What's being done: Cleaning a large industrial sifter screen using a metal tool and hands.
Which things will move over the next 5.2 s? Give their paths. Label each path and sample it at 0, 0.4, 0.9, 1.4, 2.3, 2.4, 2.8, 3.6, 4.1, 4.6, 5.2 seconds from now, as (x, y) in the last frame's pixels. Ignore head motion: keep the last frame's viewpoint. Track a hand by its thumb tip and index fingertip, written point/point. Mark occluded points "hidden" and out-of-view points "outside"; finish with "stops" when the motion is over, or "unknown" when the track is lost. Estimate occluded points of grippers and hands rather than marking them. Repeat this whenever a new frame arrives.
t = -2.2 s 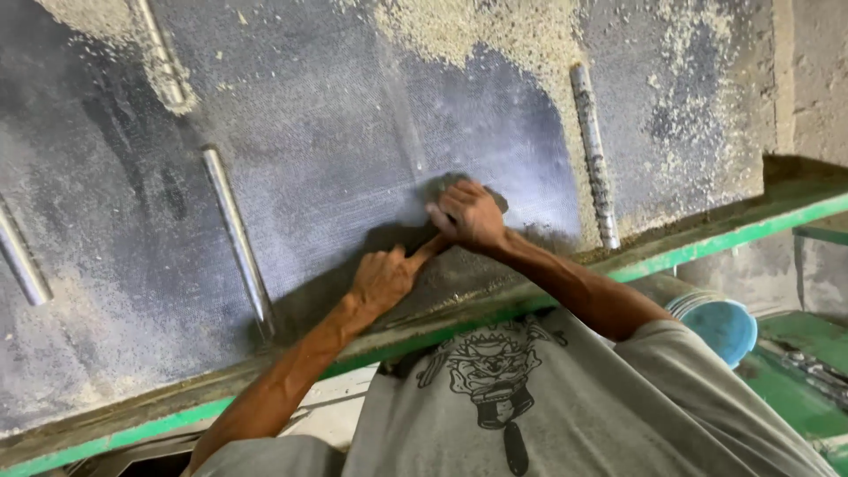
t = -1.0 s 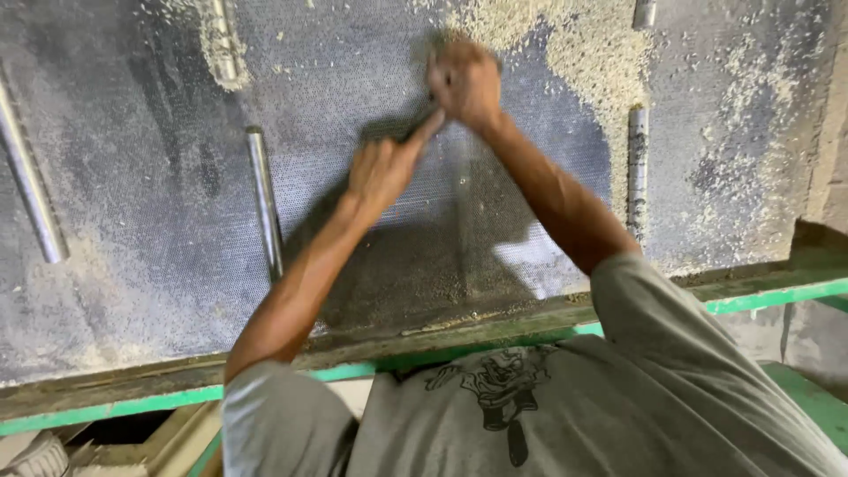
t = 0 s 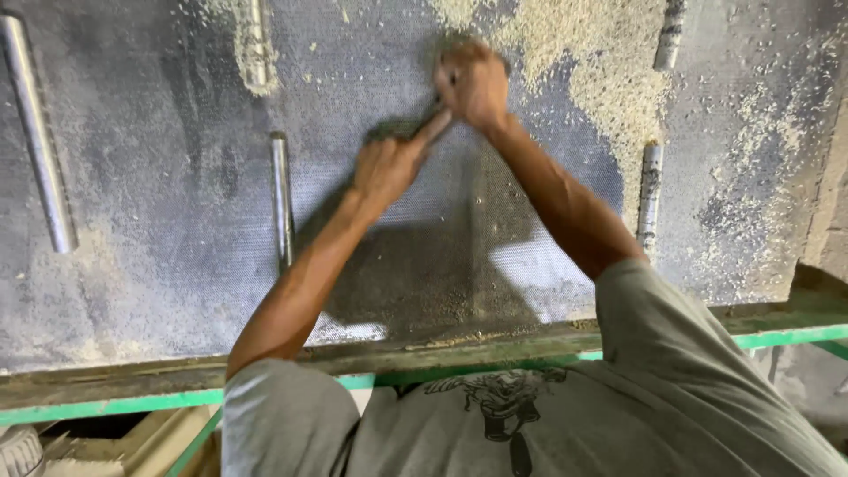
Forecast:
flat dark metal scraper: (450, 109) (453, 174) (489, 263) (492, 163) (573, 144) (582, 89) (548, 191) (481, 295) (462, 241) (511, 280) (578, 333)
left hand: (425, 146)/(442, 111) (418, 203)/(453, 176) (452, 278)/(479, 264) (462, 194)/(491, 172) (528, 158)/(576, 142) (551, 123)/(587, 91) (518, 231)/(528, 191) (454, 324)/(454, 300) (448, 317)/(444, 291) (399, 324)/(393, 301) (350, 349)/(342, 329)
right hand: (444, 54)/(445, 67) (447, 137)/(446, 132) (486, 218)/(491, 238) (495, 123)/(495, 132) (584, 100)/(580, 115) (593, 25)/(589, 45) (583, 192)/(599, 189) (510, 278)/(504, 252) (495, 224)/(478, 204) unknown

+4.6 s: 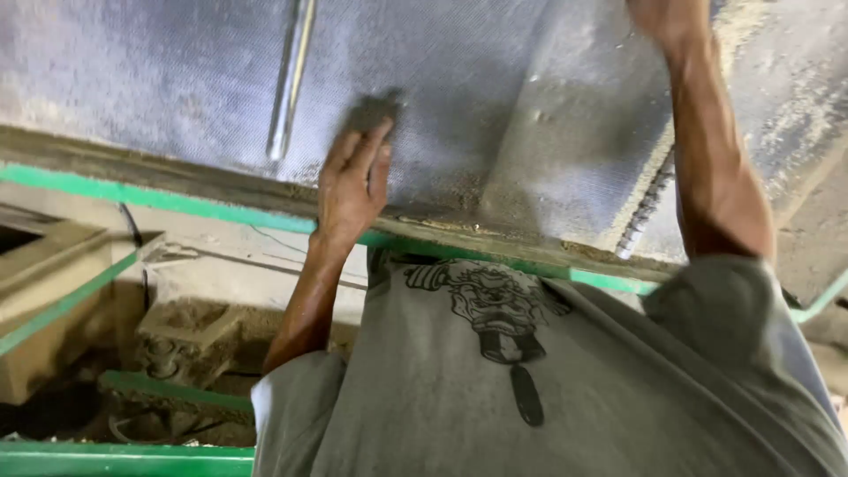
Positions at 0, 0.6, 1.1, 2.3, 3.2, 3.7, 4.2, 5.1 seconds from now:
flat dark metal scraper: (511, 161) (561, 229) (513, 213) outside outside outside outside outside
left hand: (386, 159)/(387, 131) (332, 147)/(331, 118) (293, 130)/(302, 123) (303, 157)/(301, 130) (311, 150)/(308, 122) (312, 153)/(307, 126) (313, 153)/(309, 127) (316, 147)/(315, 121)

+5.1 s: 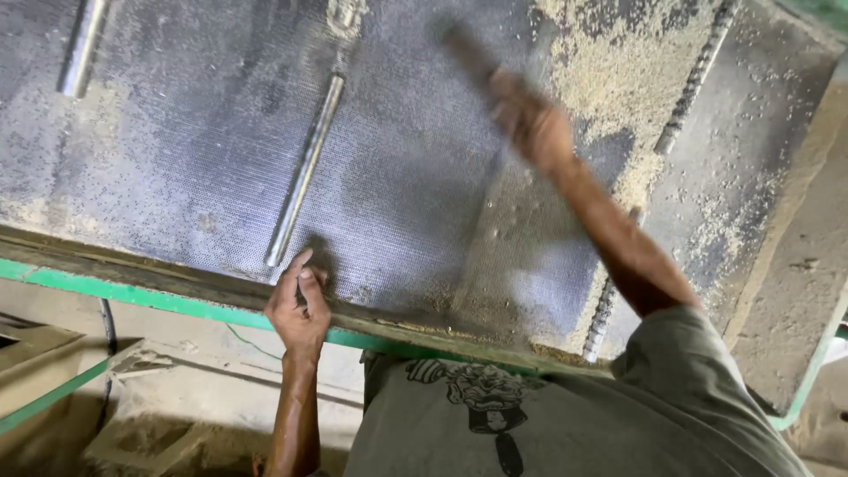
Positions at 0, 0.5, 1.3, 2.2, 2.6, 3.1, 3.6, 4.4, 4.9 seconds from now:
flat dark metal scraper: (486, 73) (611, 16) (488, 180) (508, 182) (583, 34) (533, 191) (618, 60) (584, 60) (528, 212)
left hand: (311, 270)/(312, 250) (388, 262)/(395, 247) (418, 243)/(424, 228) (405, 262)/(408, 245) (418, 258)/(422, 241) (544, 216)/(542, 173) (620, 45)/(604, 39) (590, 41)/(588, 20) (529, 206)/(533, 168)
right hand: (522, 107)/(531, 95) (604, 45)/(608, 46) (530, 155)/(527, 143) (543, 180)/(540, 160) (587, 69)/(578, 55) (525, 227)/(542, 197) (613, 62)/(620, 54) (584, 69)/(608, 43) (521, 242)/(532, 214)

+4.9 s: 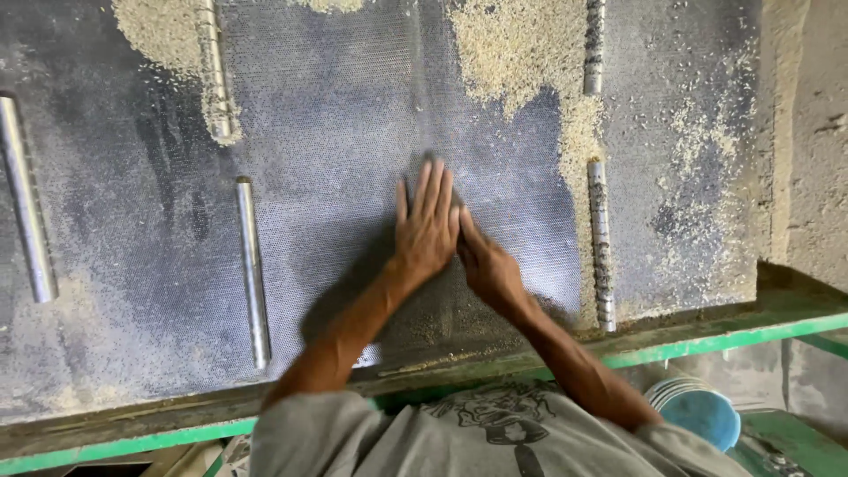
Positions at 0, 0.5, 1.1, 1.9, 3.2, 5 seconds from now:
flat dark metal scraper: (457, 212) (452, 56) (462, 236) (443, 43) (461, 200) (507, 150)
left hand: (456, 205)/(445, 168) (451, 47)/(442, 2) (466, 231)/(454, 194) (437, 30)/(430, 3) (465, 193)/(458, 155) (371, 310)/(363, 283)
right hand: (462, 243)/(461, 213) (449, 93)/(461, 49) (473, 266)/(472, 233) (439, 71)/(452, 30) (465, 225)/(469, 190) (489, 179)/(490, 143)

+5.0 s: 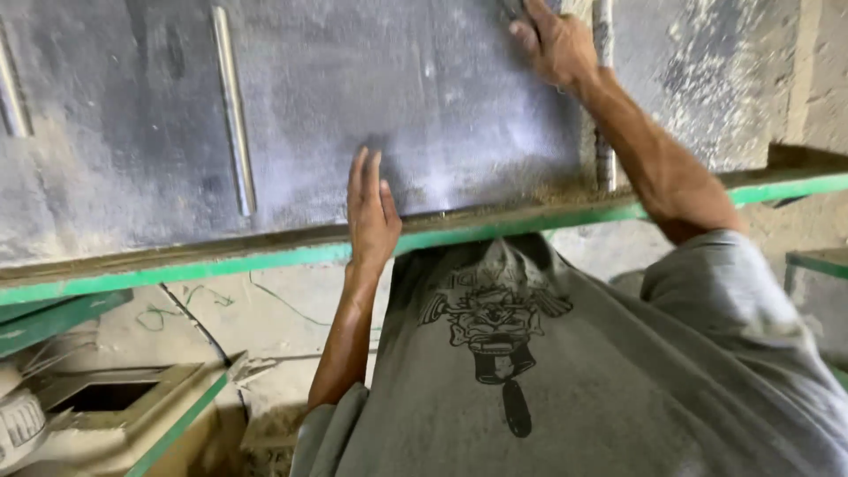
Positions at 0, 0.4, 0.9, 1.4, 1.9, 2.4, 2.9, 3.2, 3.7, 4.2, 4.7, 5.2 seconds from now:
flat dark metal scraper: (527, 11) (470, 213) (627, 127) (576, 105) (526, 53) (527, 23) (549, 3) (434, 71) (488, 1) (537, 26) (728, 82) (722, 43)
left hand: (383, 185)/(374, 157) (365, 195)/(362, 171) (378, 168)/(372, 157) (393, 184)/(370, 174) (498, 175)/(480, 135) (474, 207)/(461, 170) (463, 206)/(456, 180) (465, 178)/(456, 149) (453, 163)/(446, 136) (473, 196)/(469, 171) (539, 187)/(518, 186) (573, 168)/(561, 158)
right hand: (506, 48)/(509, 4) (492, 220)/(461, 197) (650, 165)/(640, 125) (587, 141)/(587, 98) (536, 87)/(538, 56) (525, 58)/(528, 42) (540, 13)/outside (463, 90)/(461, 74) (503, 29)/(497, 6) (533, 54)/(557, 11) (703, 119)/(729, 104) (701, 84)/(729, 67)

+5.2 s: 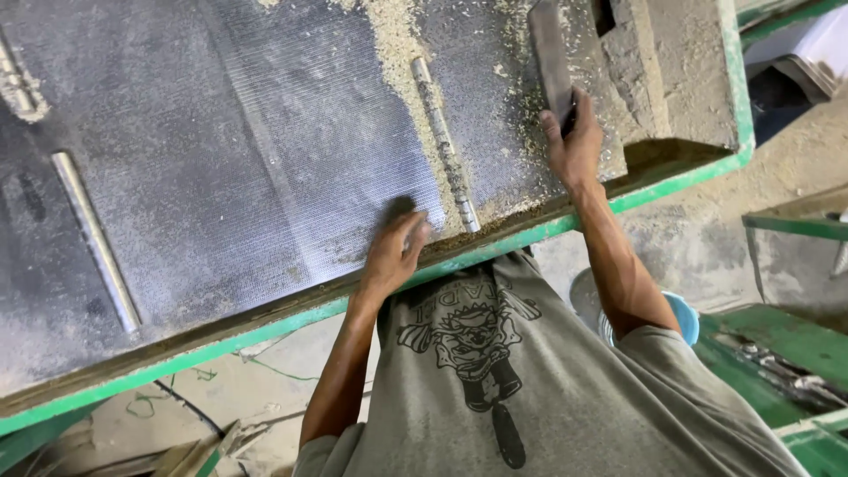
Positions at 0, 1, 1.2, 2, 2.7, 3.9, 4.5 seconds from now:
flat dark metal scraper: (554, 69) (519, 96) stops
metal rod with dark debris rings: (445, 144) (437, 151) (430, 147) (418, 144) (425, 142) (433, 148) (422, 151)
left hand: (425, 231)/(424, 215) (388, 70)/(414, 66) (388, 67)/(412, 64) (394, 65)/(400, 64) (365, 77)/(380, 68) (357, 175)/(351, 155) (344, 180)/(340, 156)
right hand: (546, 112)/(572, 89) (477, 181)/(490, 178) (447, 223)/(473, 216) (431, 228)/(453, 219) (471, 214)/(479, 198) (509, 147)/(502, 121) (494, 94)/(485, 90)

